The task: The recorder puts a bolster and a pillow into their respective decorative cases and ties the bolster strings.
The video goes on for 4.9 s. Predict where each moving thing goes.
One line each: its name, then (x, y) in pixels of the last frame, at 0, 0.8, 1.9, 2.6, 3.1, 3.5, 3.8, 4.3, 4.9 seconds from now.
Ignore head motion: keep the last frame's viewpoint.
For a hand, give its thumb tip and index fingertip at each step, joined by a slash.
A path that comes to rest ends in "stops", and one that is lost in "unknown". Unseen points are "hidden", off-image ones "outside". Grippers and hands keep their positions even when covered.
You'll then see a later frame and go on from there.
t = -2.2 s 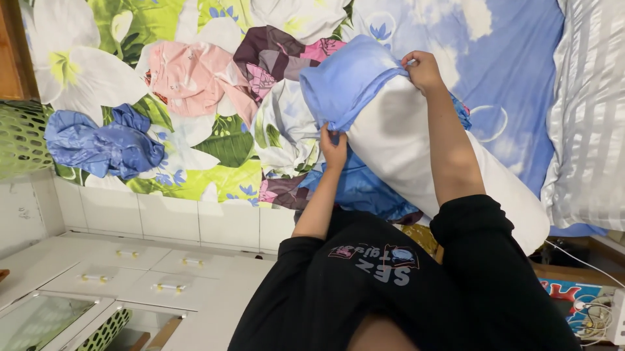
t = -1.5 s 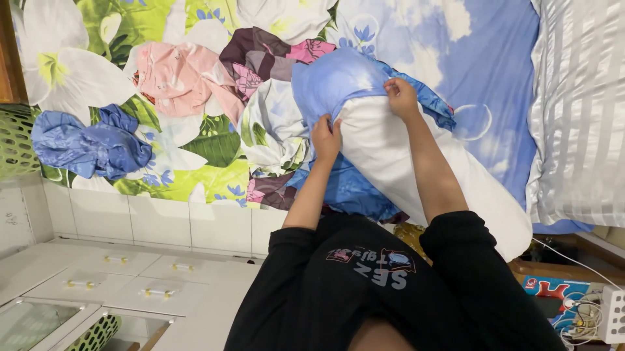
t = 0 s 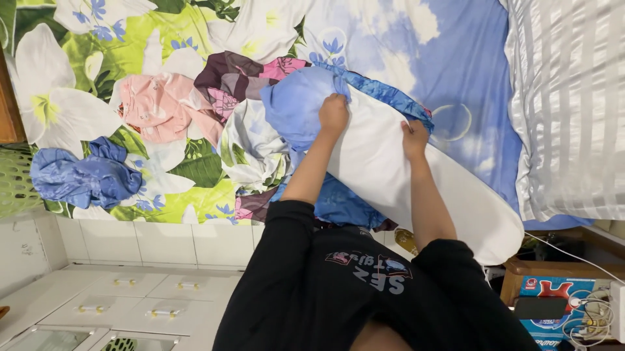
white bolster: (395, 166) (364, 155) (363, 156) (361, 162) (358, 163) (394, 125) (390, 116) (401, 140) (395, 144)
light blue floral bolster case: (293, 112) (265, 80) (259, 85) (257, 83) (258, 89) (250, 91) (245, 122) (245, 122) (267, 137)
left hand: (345, 103)/(346, 102) (284, 132)/(282, 133) (300, 126)/(297, 123) (297, 89)/(294, 84) (315, 104)/(316, 104) (316, 124)/(311, 126) (303, 146)/(297, 142) (288, 129)/(279, 130) (336, 138)/(334, 134)
right hand: (402, 122)/(405, 124) (330, 169)/(325, 168) (320, 132)/(311, 124) (333, 134)/(340, 121) (377, 118)/(378, 126) (366, 118)/(369, 118) (355, 149)/(356, 148) (343, 163)/(347, 147) (338, 141)/(341, 143)

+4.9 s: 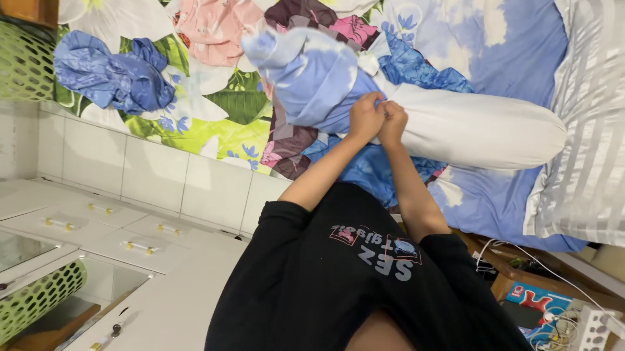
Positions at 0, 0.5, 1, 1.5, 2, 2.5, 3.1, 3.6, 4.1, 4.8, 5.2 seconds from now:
white bolster: (435, 122) (438, 131) (412, 125) (401, 112) (394, 116) (397, 111) (401, 113) (411, 116) (398, 126) (390, 140) (401, 114)
light blue floral bolster case: (312, 80) (315, 84) (306, 88) (297, 73) (303, 92) (282, 86) (285, 96) (294, 104) (287, 125) (278, 123) (310, 69)
left hand: (380, 101)/(379, 97) (362, 118)/(359, 112) (295, 101)/(291, 98) (206, 67)/(186, 68) (250, 89)/(224, 86) (181, 72)/(184, 58) (360, 122)/(350, 107) (358, 134)/(353, 132) (358, 137)/(348, 137) (355, 100)/(352, 104) (403, 115)/(402, 115)
right hand: (378, 107)/(381, 109) (366, 124)/(358, 107) (351, 127)/(346, 124) (384, 91)/(383, 86) (390, 115)/(388, 110) (382, 115)/(382, 112) (369, 125)/(370, 120) (371, 137)/(374, 114) (377, 119)/(377, 110) (389, 103)/(392, 105) (414, 98)/(414, 99)

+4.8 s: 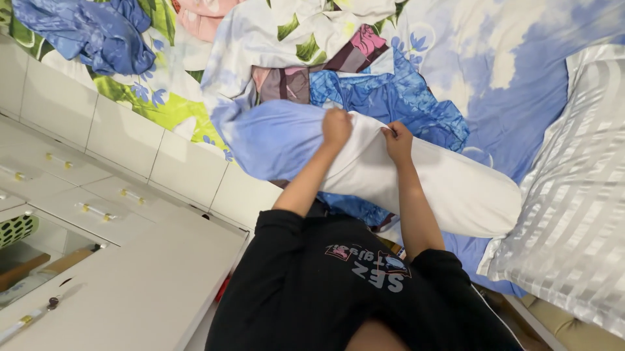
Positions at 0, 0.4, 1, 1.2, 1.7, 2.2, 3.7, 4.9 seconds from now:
white bolster: (376, 164) (392, 146) (377, 174) (375, 178) (378, 175) (374, 173) (397, 127) (382, 164)
light blue floral bolster case: (266, 122) (310, 79) (292, 99) (290, 96) (297, 104) (298, 96) (272, 94) (270, 122)
left hand: (350, 115)/(346, 118) (395, 148)/(393, 148) (339, 150)/(335, 150) (336, 123)/(331, 116) (368, 150)/(363, 150) (357, 139)/(357, 131) (318, 108)/(314, 108) (335, 129)/(320, 125)
right hand: (383, 127)/(385, 130) (408, 131)/(408, 132) (357, 173)/(359, 151) (352, 176)/(352, 155) (361, 157)/(363, 149) (383, 152)/(393, 148) (392, 133)/(409, 108) (378, 158)/(387, 140)

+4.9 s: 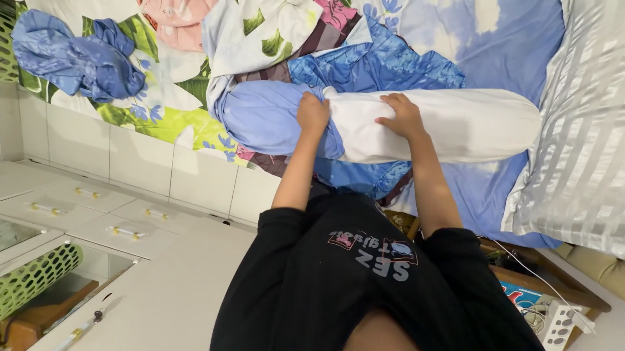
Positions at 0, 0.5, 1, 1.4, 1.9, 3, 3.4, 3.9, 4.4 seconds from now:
white bolster: (381, 125) (377, 128) (378, 130) (381, 81) (363, 100) (359, 108) (351, 118) (345, 144) (351, 152)
light blue floral bolster case: (262, 105) (259, 111) (261, 103) (298, 37) (275, 58) (277, 52) (279, 64) (273, 91) (281, 102)
left hand: (327, 99)/(311, 99) (318, 109)/(316, 106) (361, 100)/(354, 106) (391, 118)/(382, 121) (336, 114)/(328, 113) (371, 74)/(370, 75) (368, 130)/(367, 125) (340, 137)/(333, 124) (365, 136)/(365, 138)
right hand: (376, 119)/(381, 99) (365, 114)/(367, 112) (359, 113)/(360, 111) (387, 97)/(386, 96) (356, 110)/(357, 110) (379, 86)/(383, 84) (370, 119)/(369, 112) (347, 160)/(354, 138) (354, 156)/(352, 149)

